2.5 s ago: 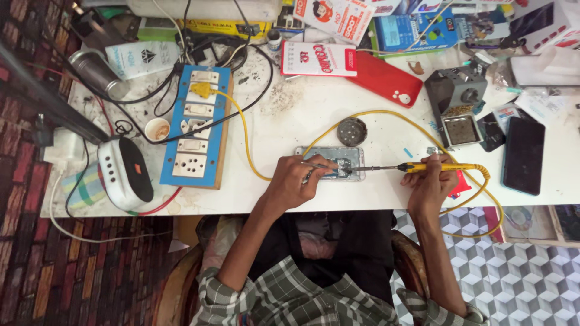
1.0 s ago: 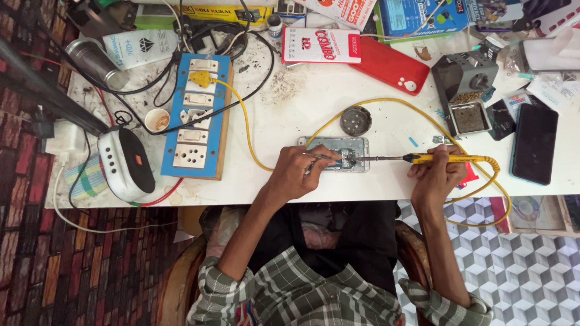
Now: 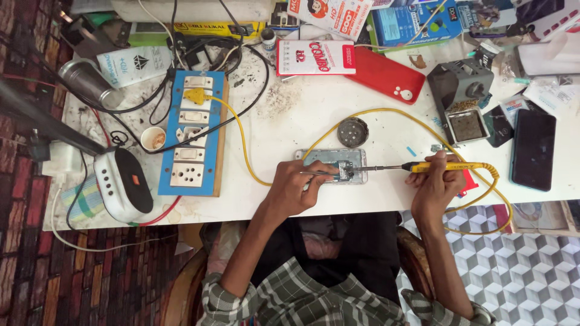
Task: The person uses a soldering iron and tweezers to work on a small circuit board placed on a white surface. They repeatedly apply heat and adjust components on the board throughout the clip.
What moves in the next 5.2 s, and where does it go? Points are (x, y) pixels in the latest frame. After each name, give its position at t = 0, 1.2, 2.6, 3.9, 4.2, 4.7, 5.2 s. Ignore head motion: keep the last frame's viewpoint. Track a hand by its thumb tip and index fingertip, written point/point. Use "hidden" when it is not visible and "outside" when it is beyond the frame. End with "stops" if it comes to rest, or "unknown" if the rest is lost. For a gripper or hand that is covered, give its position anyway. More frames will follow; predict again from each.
yellow soldering iron: (418, 167) (439, 163) (414, 167) stops
right hand: (444, 152)/(429, 163) (464, 154)/(450, 162) (432, 156)/(427, 164) (431, 158)/(429, 164) (430, 156)/(427, 164) (434, 157)/(430, 167) (435, 159)/(430, 168)

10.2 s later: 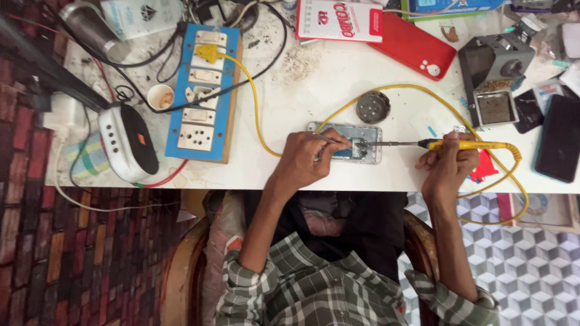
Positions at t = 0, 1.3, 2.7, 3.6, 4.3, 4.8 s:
right hand: (455, 130)/(449, 141) (459, 133)/(452, 144) (462, 134)/(456, 145) stops

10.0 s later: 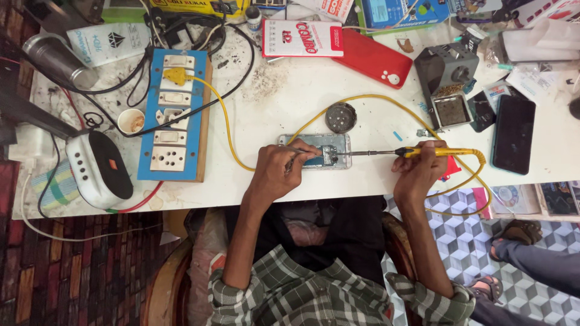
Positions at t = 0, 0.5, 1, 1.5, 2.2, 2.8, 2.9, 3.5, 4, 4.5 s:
yellow soldering iron: (411, 152) (405, 151) (402, 152) (403, 156) (405, 156) (401, 158) (400, 157) (401, 158) stops
right hand: (430, 141)/(421, 147) (425, 141)/(418, 147) (420, 140)/(416, 149) (423, 143)/(417, 151) (426, 145)/(416, 153) (421, 146)/(412, 154) (420, 145)/(408, 156) (421, 146)/(412, 155) (425, 147)/(416, 156) (427, 146)/(418, 155)

